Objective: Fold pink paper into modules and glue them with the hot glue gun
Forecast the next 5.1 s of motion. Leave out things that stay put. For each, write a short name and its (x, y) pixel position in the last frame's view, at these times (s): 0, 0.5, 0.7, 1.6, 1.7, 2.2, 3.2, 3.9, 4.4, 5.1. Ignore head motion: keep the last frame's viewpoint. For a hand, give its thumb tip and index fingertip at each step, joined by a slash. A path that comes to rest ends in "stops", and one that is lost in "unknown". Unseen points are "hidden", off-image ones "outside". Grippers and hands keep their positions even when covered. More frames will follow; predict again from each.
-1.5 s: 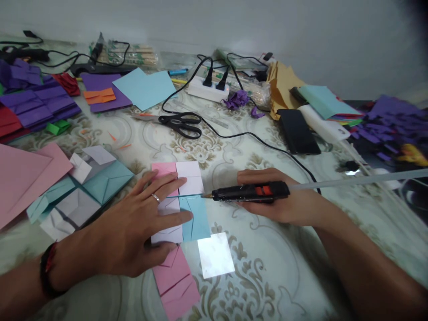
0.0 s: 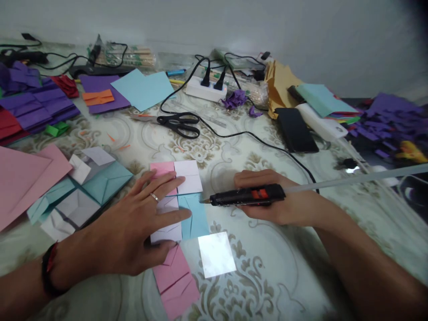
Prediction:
black hot glue gun: (250, 195) (253, 203) (253, 204) (253, 209) (253, 211) (253, 216) (229, 207) (233, 211) (239, 220) (242, 230)
left hand: (170, 237)/(192, 216) (169, 236)/(191, 216) (170, 235)/(192, 217) (168, 235)/(191, 217) (168, 235)/(191, 216) (167, 234)/(192, 216) (170, 237)/(174, 213) stops
right hand: (240, 205)/(251, 208) (249, 212)/(260, 215) (245, 214)/(258, 215) (245, 220)/(260, 220) (246, 223)/(260, 220) (243, 226)/(261, 225) (211, 210)/(230, 217) (217, 215)/(236, 220) (226, 225)/(246, 230) (229, 235)/(244, 241)

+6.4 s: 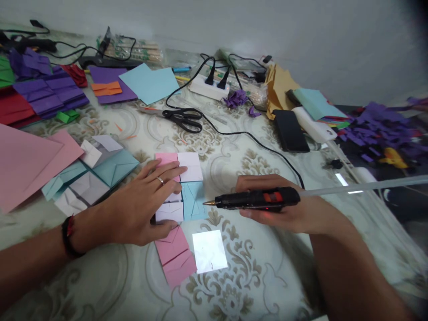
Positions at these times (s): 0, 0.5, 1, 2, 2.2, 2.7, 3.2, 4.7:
black hot glue gun: (259, 199) (240, 192) (237, 197) (244, 191) (240, 194) (253, 191) (251, 198) (248, 170)
right hand: (238, 209)/(255, 211) (223, 200)/(242, 203) (222, 201)/(241, 206) (232, 198)/(246, 201) (226, 199)/(240, 202) (231, 197)/(248, 201) (230, 207)/(249, 208) (178, 290)/(167, 267)

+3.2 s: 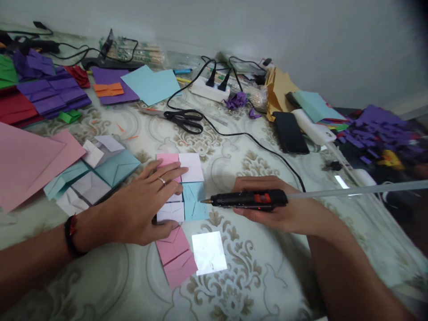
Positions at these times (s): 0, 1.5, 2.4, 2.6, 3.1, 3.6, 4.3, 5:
black hot glue gun: (251, 199) (253, 169) stops
folded pink paper module: (177, 256) (170, 265) (176, 285) (185, 288) (203, 191) (198, 198) (195, 201) (194, 202)
left hand: (174, 220)/(179, 198) (173, 221)/(176, 198) (174, 220)/(177, 197) (175, 219)/(177, 196) (174, 221)/(180, 188) (176, 221)/(184, 189) (176, 220)/(186, 189) (177, 220)/(184, 194)
right hand: (231, 208)/(249, 209) (179, 291)/(168, 268) (189, 310)/(171, 298) (201, 314)/(185, 303) (208, 205)/(202, 190) (204, 211)/(197, 196) (202, 215)/(192, 201) (197, 217)/(191, 206)

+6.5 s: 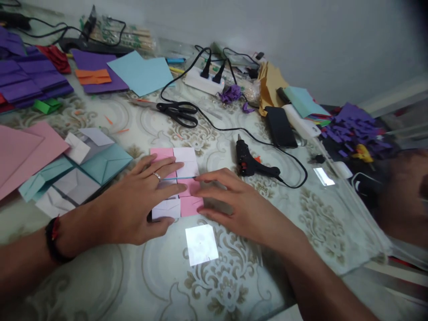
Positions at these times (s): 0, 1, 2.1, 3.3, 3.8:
folded pink paper module: (191, 197) (190, 196) (196, 195) (202, 233) (203, 228)
pink, white and blue paper module assembly: (177, 181) (177, 181) (170, 186) (181, 254) (179, 244)
left hand: (172, 216)/(187, 190) (167, 216)/(186, 186) (181, 198)/(179, 155) (181, 227)/(160, 240) (180, 225)/(153, 258)
right hand: (202, 207)/(192, 197) (200, 205)/(191, 196) (197, 190)/(190, 173) (187, 222)/(190, 231) (198, 219)/(201, 229)

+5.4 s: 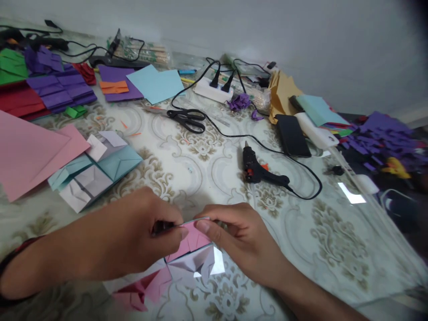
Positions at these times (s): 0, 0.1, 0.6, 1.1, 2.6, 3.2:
folded pink paper module: (189, 240) (189, 241) (188, 215) (174, 215) (167, 199) (163, 194)
pink, white and blue paper module assembly: (167, 261) (166, 262) (170, 245) (174, 245) (177, 226) (178, 218)
left hand: (173, 231)/(147, 242) (174, 230)/(149, 241) (183, 205)/(154, 216) (189, 215)/(168, 227) (193, 207)/(187, 203) (188, 197)/(181, 199)
right hand: (189, 226)/(195, 242) (189, 228)/(195, 243) (203, 200)/(210, 227) (191, 216)/(203, 230) (195, 208)/(196, 215) (231, 177)/(218, 194)

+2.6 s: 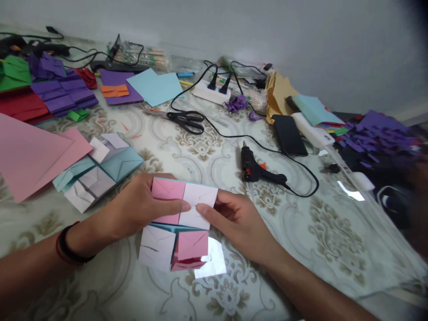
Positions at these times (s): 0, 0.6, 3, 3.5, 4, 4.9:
folded pink paper module: (168, 199) (165, 194) (197, 152) stops
pink, white and blue paper module assembly: (178, 225) (179, 217) (209, 165) stops
small pink paper sheet: (30, 152) (30, 152) outside (17, 259) outside (167, 230)
left hand: (193, 205)/(187, 202) (189, 195)/(182, 198) outside (41, 210)/(78, 196) (80, 241)/(110, 225) (77, 205)/(78, 212)
right hand: (196, 206)/(197, 213) (230, 176)/(217, 192) unknown

